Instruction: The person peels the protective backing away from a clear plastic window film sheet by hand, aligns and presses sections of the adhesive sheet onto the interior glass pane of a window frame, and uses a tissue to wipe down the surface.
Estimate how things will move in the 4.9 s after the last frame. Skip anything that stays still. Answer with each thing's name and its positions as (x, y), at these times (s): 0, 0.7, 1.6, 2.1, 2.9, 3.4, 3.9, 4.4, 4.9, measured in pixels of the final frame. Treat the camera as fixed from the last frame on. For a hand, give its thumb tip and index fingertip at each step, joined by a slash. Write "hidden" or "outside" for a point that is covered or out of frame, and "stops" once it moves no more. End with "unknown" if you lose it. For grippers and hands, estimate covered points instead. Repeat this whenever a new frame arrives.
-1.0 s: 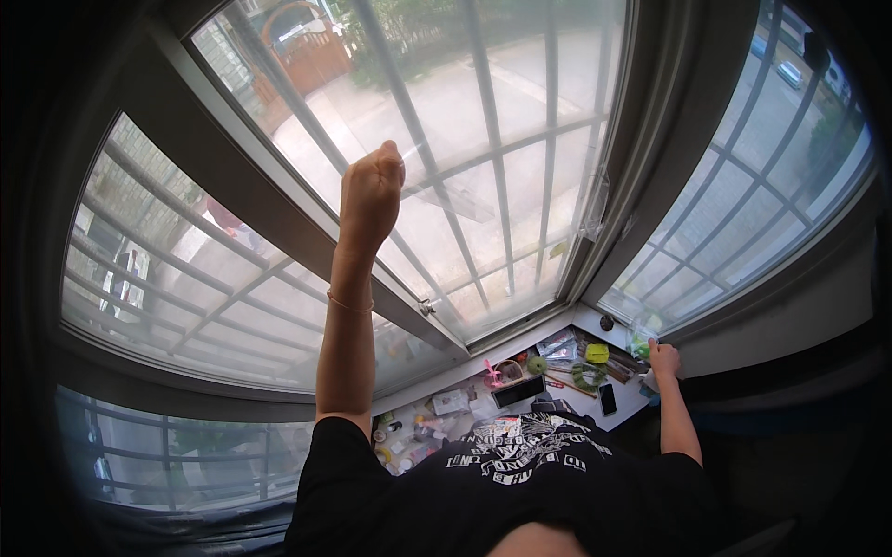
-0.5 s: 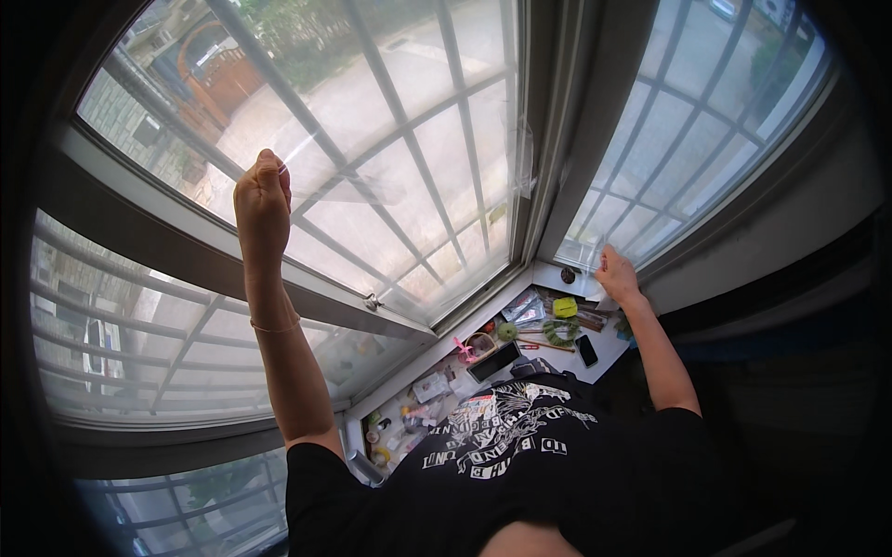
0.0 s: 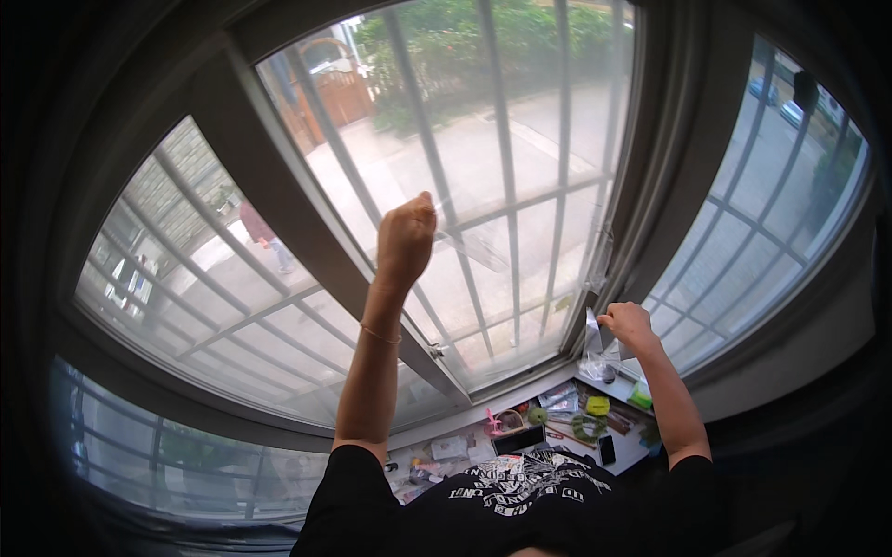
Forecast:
clear plastic film sheet: (467, 223) (459, 199) (433, 172) (442, 169) (463, 144) (460, 135) (477, 125) (496, 135) (511, 152)
white tissue: (596, 333) (457, 285) (458, 297) (464, 308) (472, 315) (563, 107) (539, 136) (553, 171) (572, 207)
left hand: (425, 192)/(423, 229) (435, 197)/(434, 227) (392, 114)/(384, 148) (419, 124)/(399, 160) (455, 156)/(434, 177) (465, 155)/(440, 174) (480, 171)/(452, 186) (497, 197)/(466, 209) (511, 218)/(478, 226)
right hand: (595, 328)/(608, 319) (473, 199)/(450, 219) (467, 210)/(462, 238) (474, 216)/(471, 247) (474, 229)/(473, 258) (525, 20)/(508, 81) (493, 53)/(533, 96) (547, 83)/(573, 135) (591, 126)/(595, 175)

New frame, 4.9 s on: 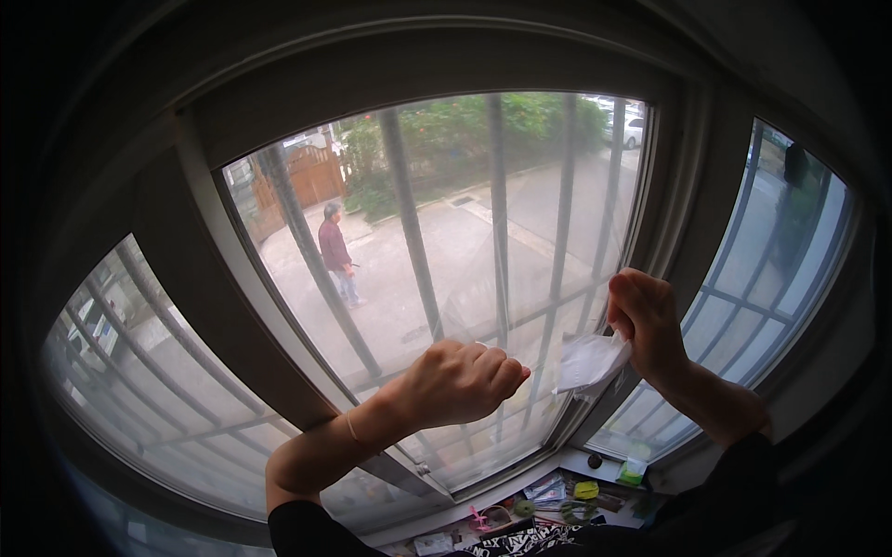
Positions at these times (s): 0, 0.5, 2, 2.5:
clear plastic film sheet: (523, 299) (522, 314) (555, 321) (555, 324)
white tissue: (591, 362) (573, 388) (628, 358) (621, 354)
left hand: (519, 369)/(486, 382) (517, 385)/(483, 397) (537, 369)/(521, 383) (537, 383)/(517, 391)
right hand: (617, 273)/(612, 322) (619, 316)/(607, 356) (646, 294)/(645, 329) (639, 312)/(634, 336)

